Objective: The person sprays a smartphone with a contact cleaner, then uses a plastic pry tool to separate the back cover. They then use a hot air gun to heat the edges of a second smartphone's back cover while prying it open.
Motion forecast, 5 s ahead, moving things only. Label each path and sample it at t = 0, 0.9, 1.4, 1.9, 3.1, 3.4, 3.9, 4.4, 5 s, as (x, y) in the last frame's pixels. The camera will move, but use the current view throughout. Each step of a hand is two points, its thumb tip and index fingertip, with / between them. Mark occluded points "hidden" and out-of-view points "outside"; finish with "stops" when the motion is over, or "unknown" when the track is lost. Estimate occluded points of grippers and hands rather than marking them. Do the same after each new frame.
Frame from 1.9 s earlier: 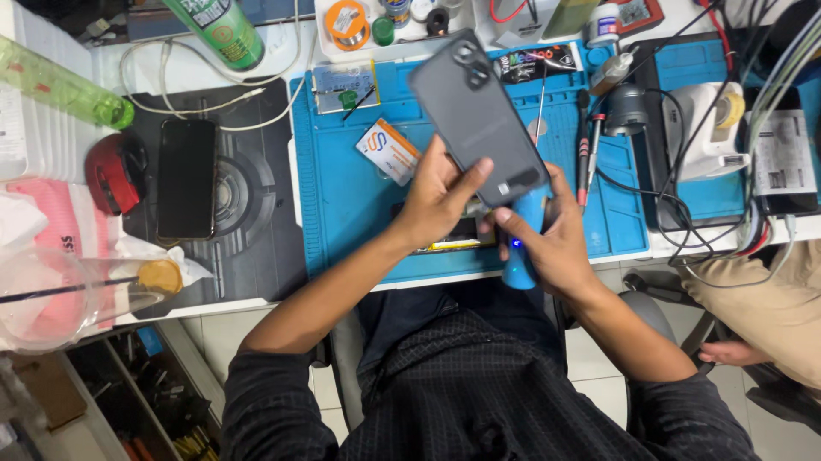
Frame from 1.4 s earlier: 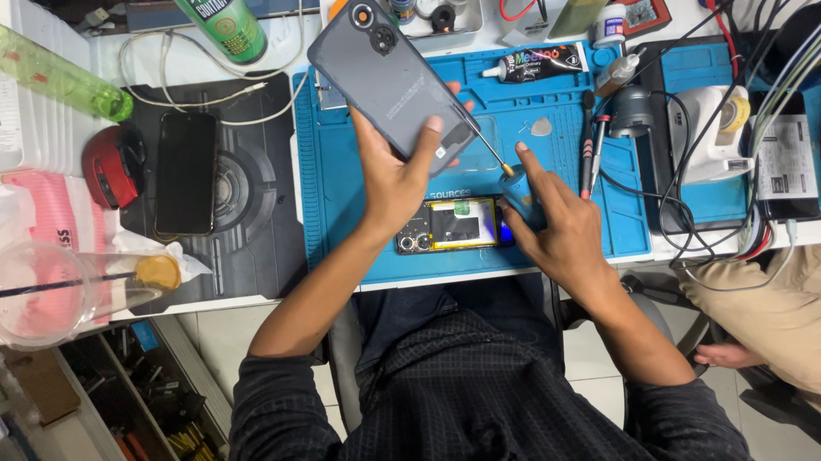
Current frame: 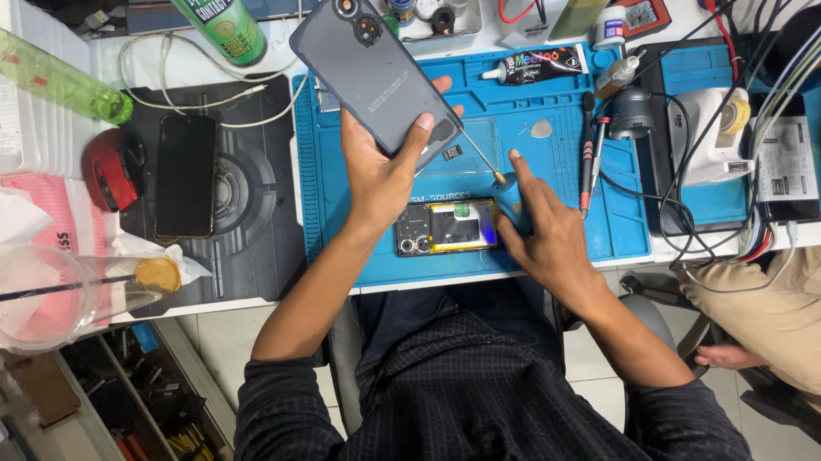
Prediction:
grey phone back cover: (376, 85) (412, 87) (406, 90) (435, 110) (440, 126) (445, 133) (447, 135) (454, 145) (453, 136)
left hand: (430, 115)/(401, 75) (452, 133)/(450, 103) (445, 119)/(459, 110) (461, 136)/(475, 112) (452, 136)/(446, 86) (461, 141)/(450, 90) (460, 151)/(462, 120) (466, 157)/(467, 125) (462, 154)/(460, 139)

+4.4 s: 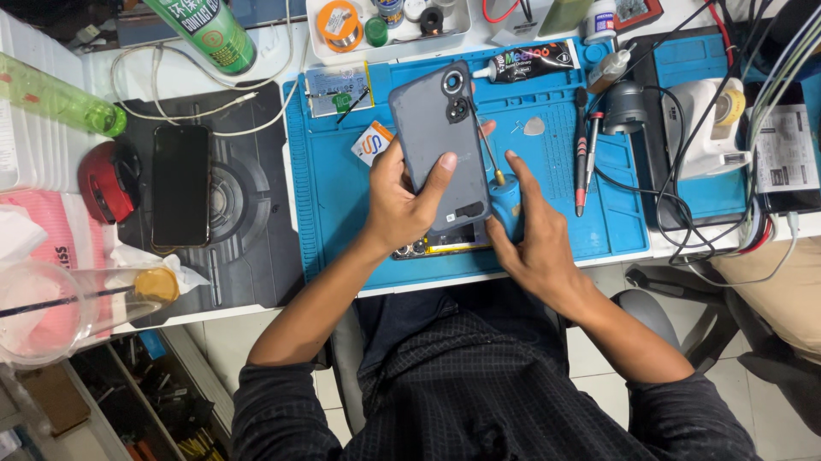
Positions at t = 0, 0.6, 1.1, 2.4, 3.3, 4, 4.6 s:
grey phone back cover: (440, 147) (438, 138) (439, 143) (443, 147) (435, 143) (485, 214) (411, 123)
blue rotary tool with metal rod: (505, 204) (508, 202) (501, 207) (506, 195) (501, 203) (584, 165) (528, 189)
left hand: (452, 159)/(452, 127) (448, 156)/(445, 141) (452, 160)/(449, 139) (456, 161)/(453, 138) (447, 156)/(443, 135) (482, 212)/(496, 155) (433, 122)/(422, 89)
right hand: (494, 219)/(516, 153) (493, 217)/(515, 152) (484, 219)/(506, 159) (487, 207)/(511, 147) (482, 212)/(503, 152) (545, 172)/(581, 136) (508, 201)/(524, 139)

